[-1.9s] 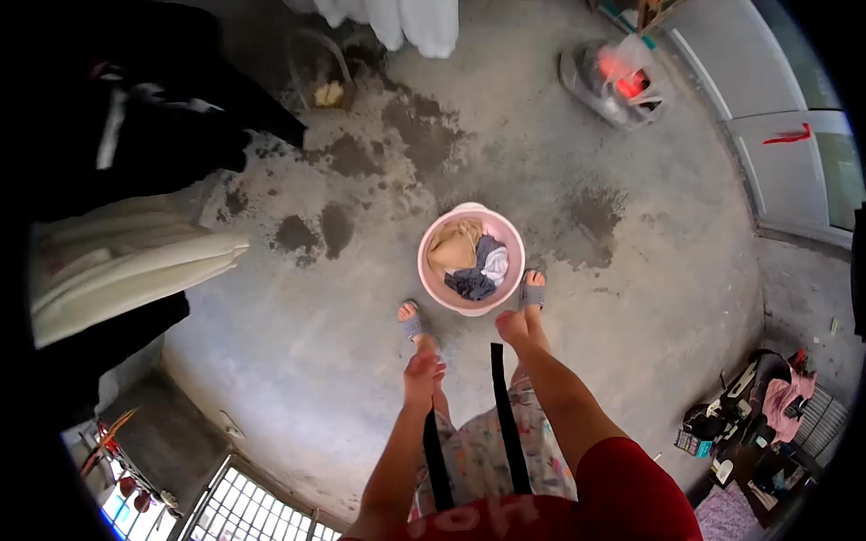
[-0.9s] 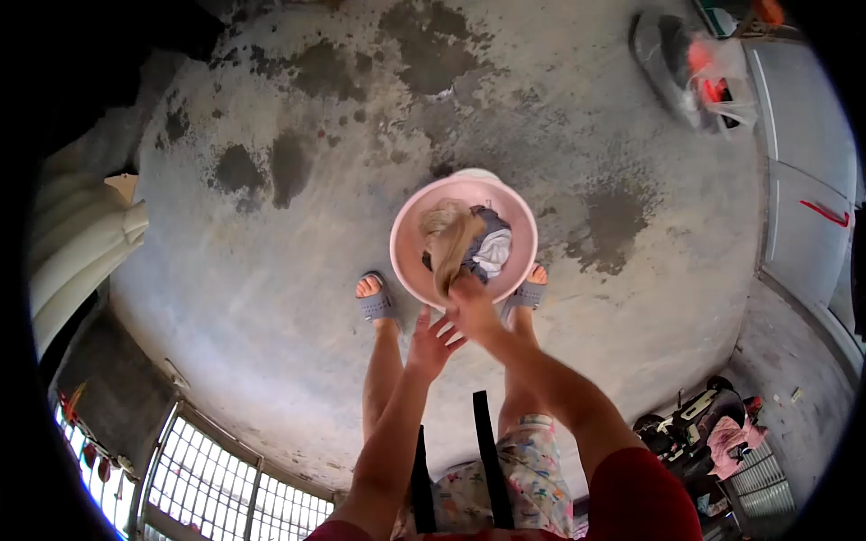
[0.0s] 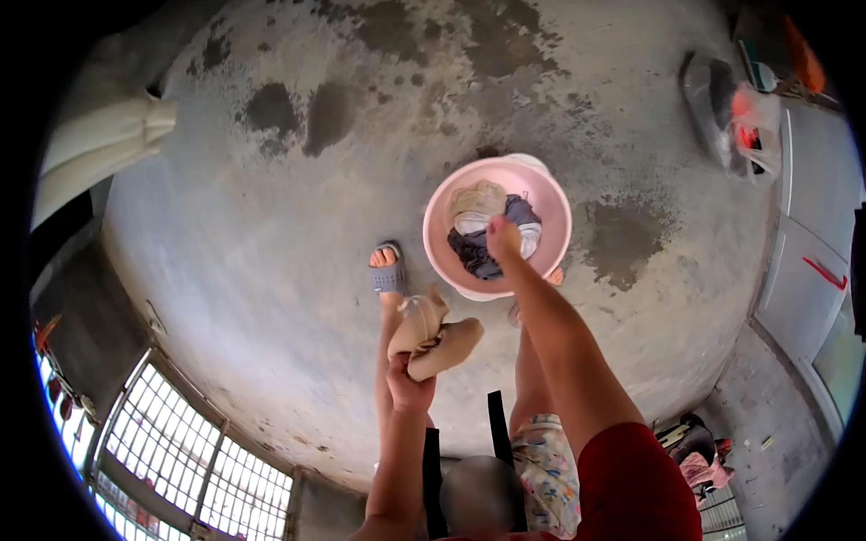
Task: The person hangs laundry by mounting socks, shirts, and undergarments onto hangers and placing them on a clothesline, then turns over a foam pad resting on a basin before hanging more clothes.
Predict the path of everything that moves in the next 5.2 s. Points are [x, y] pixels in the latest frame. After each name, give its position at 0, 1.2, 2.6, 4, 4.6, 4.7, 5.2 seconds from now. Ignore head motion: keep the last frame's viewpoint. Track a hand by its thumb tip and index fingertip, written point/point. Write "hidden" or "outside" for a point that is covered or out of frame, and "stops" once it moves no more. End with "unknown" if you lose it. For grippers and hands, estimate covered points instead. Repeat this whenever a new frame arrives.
beige bra: [433, 338] [437, 365] hidden hidden hidden hidden hidden
cream and green underwear: [476, 206] [534, 272] hidden outside hidden hidden hidden
left hand: [399, 348]/[410, 327] [417, 343]/[417, 330] unknown
right hand: [487, 220]/[490, 219] [551, 285]/[569, 256] unknown

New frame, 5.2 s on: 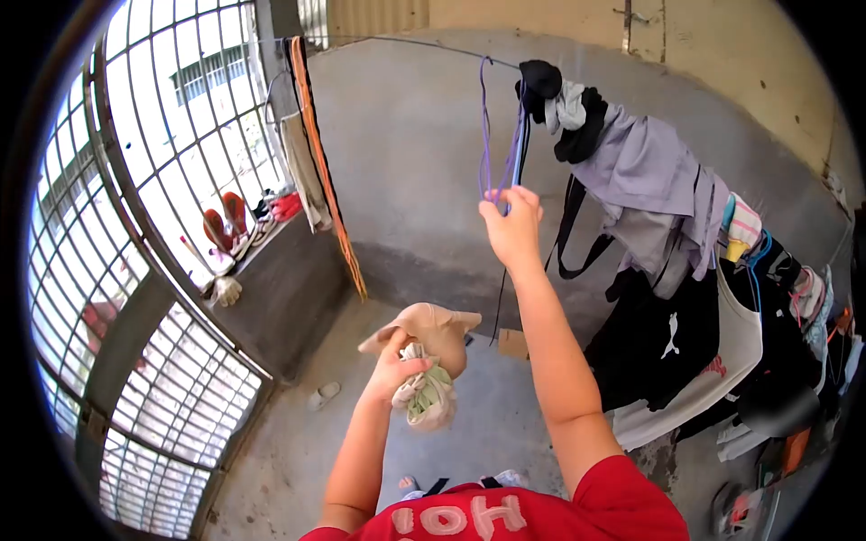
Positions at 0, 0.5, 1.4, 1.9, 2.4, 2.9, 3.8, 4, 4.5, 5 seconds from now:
beige bra: [430, 331] [427, 307] [439, 320] [437, 325] [450, 348] [457, 364] [494, 379] [454, 386] [432, 368] [392, 329]
cream and green underwear: [426, 394] [411, 372] [424, 380] [421, 383] [411, 392] [407, 394] [423, 371] [402, 376] [381, 361] [351, 393]
purple wire hanger: [511, 162] [486, 148] [550, 247] [589, 245] [596, 316] [634, 332] [521, 361] [500, 362] [470, 356] [418, 310]
left hand: [430, 360]/[422, 324] [421, 338]/[423, 310] [434, 351]/[438, 325] [431, 354]/[433, 323] [425, 362]/[436, 327] [426, 370]/[447, 336] [450, 358]/[485, 332] [433, 367]/[458, 354] [398, 330]/[403, 308] [365, 370]/[370, 352]
right hand: [487, 197]/[499, 194] [514, 181]/[517, 172] [570, 383]/[574, 354] [573, 391]/[578, 369] [592, 454]/[584, 443] [606, 474]/[598, 463] [569, 434]/[556, 437] [558, 434]/[543, 438] [535, 426]/[519, 433] [460, 378]/[446, 380]

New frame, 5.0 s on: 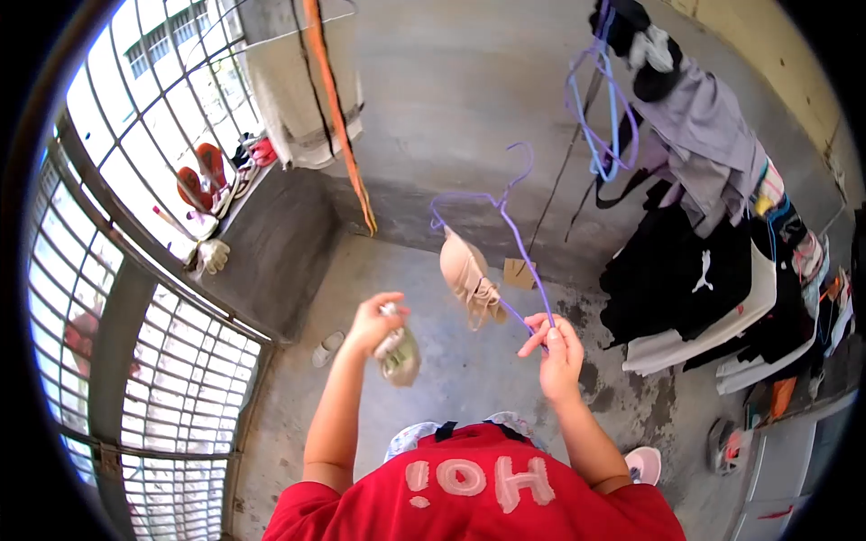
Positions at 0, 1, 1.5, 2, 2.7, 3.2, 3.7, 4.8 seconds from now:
beige bra: [467, 275] [454, 278] [440, 273] [432, 317] [417, 305] [436, 324] [483, 357] [436, 340]
cream and green underwear: [396, 352] [397, 299] [389, 303] [402, 274] [388, 326] [387, 361] [438, 374] [374, 355]
purple wire hanger: [498, 250] [487, 279] [528, 282] [405, 242] [385, 238] [393, 210] [420, 223] [447, 273]
left hand: [410, 323]/[411, 301] [403, 241]/[408, 249] [415, 272]/[413, 267] [394, 281]/[396, 268] [375, 279]/[383, 276] [403, 326]/[405, 294] [470, 344]/[477, 333] [384, 314]/[387, 297]
right hand: [556, 326]/[538, 329] [544, 328]/[541, 331] [549, 326]/[546, 327] [453, 317]/[457, 302] [433, 290]/[444, 293] [448, 273]/[464, 285] [469, 284]/[476, 292] [549, 306]/[542, 319]

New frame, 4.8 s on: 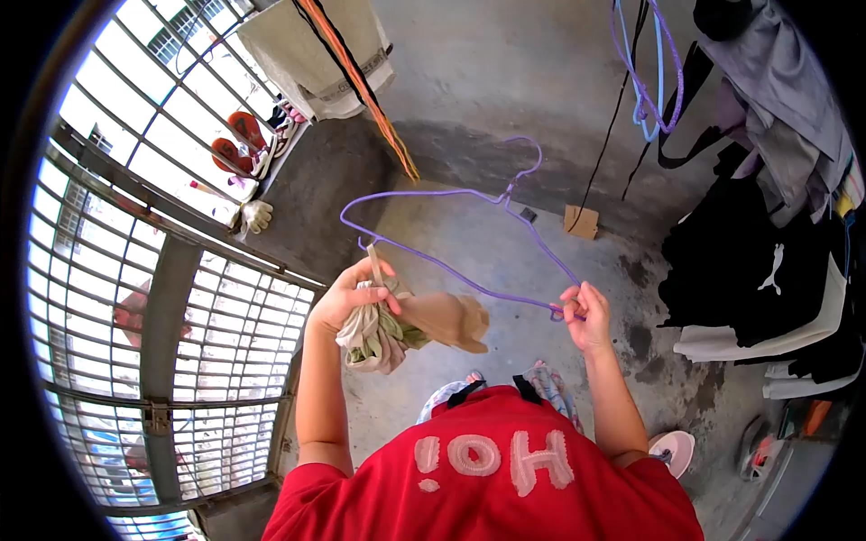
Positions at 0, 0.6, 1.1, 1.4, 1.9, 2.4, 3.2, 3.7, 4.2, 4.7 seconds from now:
beige bra: [444, 319] [424, 303] [433, 327] [437, 332] [435, 328] [455, 302] [447, 291] [469, 308] [436, 297] [399, 313]
cream and green underwear: [375, 334] [380, 330] [363, 334] [374, 339] [374, 340] [373, 336] [358, 333] [378, 333] [357, 310] [374, 236]
purple wire hanger: [471, 237] [466, 251] [456, 239] [490, 262] [491, 262] [481, 252] [420, 232] [419, 222] [400, 228] [365, 69]
left hand: [386, 291]/[392, 271] [338, 249]/[370, 259] [322, 251]/[355, 242] [339, 253]/[376, 247] [337, 255]/[374, 247] [336, 252]/[371, 243] [298, 277]/[327, 255] [319, 279]/[345, 258] [302, 249]/[326, 232] [315, 190]/[341, 187]
right hand: [587, 280]/[578, 296] [548, 254]/[523, 259] [442, 303]/[442, 299] [434, 309]/[426, 302] [434, 303]/[427, 295] [495, 334]/[490, 310] [555, 268]/[580, 265] [522, 253]/[562, 233] [563, 233]/[543, 238] [555, 194]/[534, 170]

